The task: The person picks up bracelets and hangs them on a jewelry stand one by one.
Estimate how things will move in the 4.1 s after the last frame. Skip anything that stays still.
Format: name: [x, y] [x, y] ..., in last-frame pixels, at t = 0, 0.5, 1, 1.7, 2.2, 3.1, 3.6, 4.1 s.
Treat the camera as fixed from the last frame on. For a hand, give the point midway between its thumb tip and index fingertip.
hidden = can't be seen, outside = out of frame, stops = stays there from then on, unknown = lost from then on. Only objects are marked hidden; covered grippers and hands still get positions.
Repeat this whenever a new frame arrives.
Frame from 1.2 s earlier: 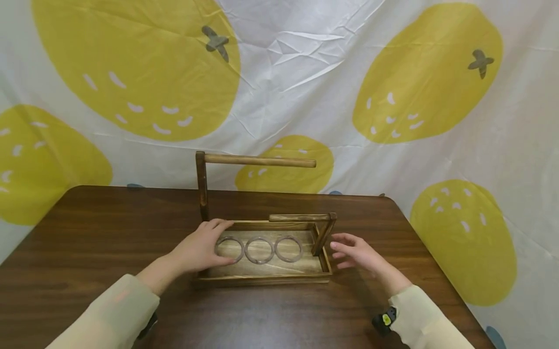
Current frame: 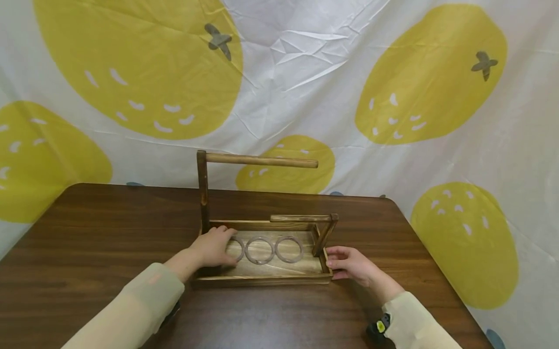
translucent pale pink bangle: [231, 251] [230, 250] [231, 247] [239, 234] [244, 232] [249, 225] [250, 223] [253, 222]
left hand: [243, 243] [241, 244] [244, 238] [250, 232] [255, 229] [259, 221] stops

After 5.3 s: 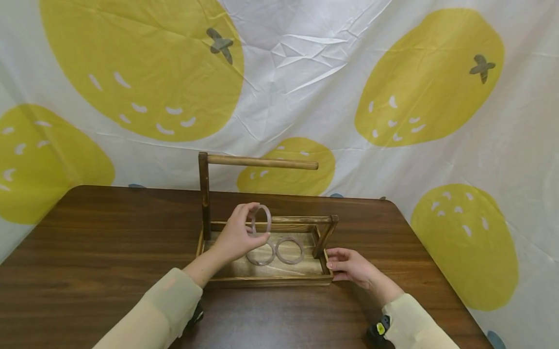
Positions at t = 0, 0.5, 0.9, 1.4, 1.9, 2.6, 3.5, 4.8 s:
translucent pale pink bangle: [261, 221] [265, 221] [267, 220] [269, 219] [273, 219] [277, 220] [284, 221] [294, 222]
left hand: [269, 217] [273, 217] [274, 216] [275, 215] [278, 215] [282, 215] [289, 217] [297, 217]

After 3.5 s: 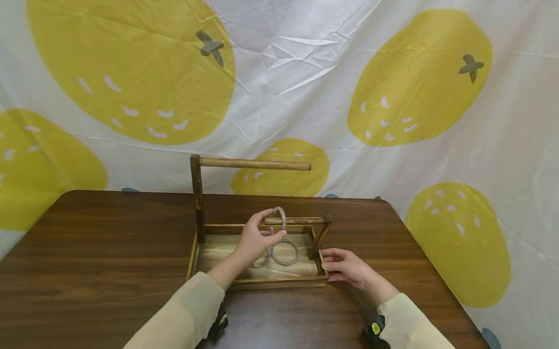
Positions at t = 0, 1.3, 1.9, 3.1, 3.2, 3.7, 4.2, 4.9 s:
translucent pale pink bangle: [278, 222] [288, 223] [296, 225] [301, 229] stops
left hand: [283, 218] [292, 218] [300, 220] [283, 213] [280, 212] [269, 215] [268, 226] [270, 244]

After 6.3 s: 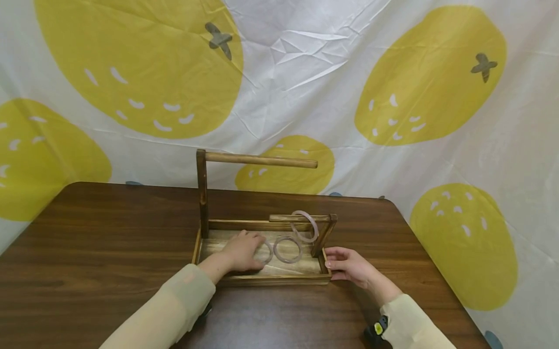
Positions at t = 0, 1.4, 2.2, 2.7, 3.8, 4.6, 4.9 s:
translucent pale pink bangle: [259, 252] [257, 242] [255, 237] [254, 234] [253, 226] stops
left hand: [269, 247] [265, 239] [265, 234] [265, 232] [263, 223] [264, 219] [264, 218]

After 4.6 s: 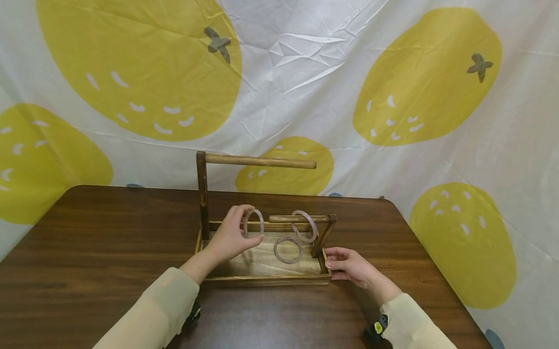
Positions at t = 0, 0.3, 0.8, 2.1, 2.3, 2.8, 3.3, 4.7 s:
translucent pale pink bangle: [253, 224] [254, 223] [260, 222] [273, 221] [274, 221] [278, 220] [279, 219] [287, 221]
left hand: [264, 220] [263, 219] [269, 218] [280, 216] [282, 216] [285, 216] [286, 215] [292, 216]

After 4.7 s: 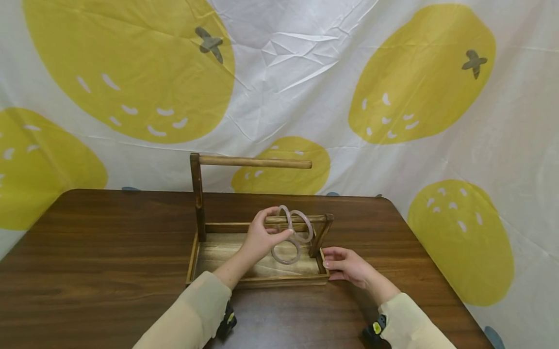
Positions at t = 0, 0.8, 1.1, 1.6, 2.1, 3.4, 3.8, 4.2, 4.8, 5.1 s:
left hand: [289, 217] [293, 219] [296, 219] [295, 219] [282, 215] [271, 225] [273, 233] [277, 238] [287, 242] [292, 244]

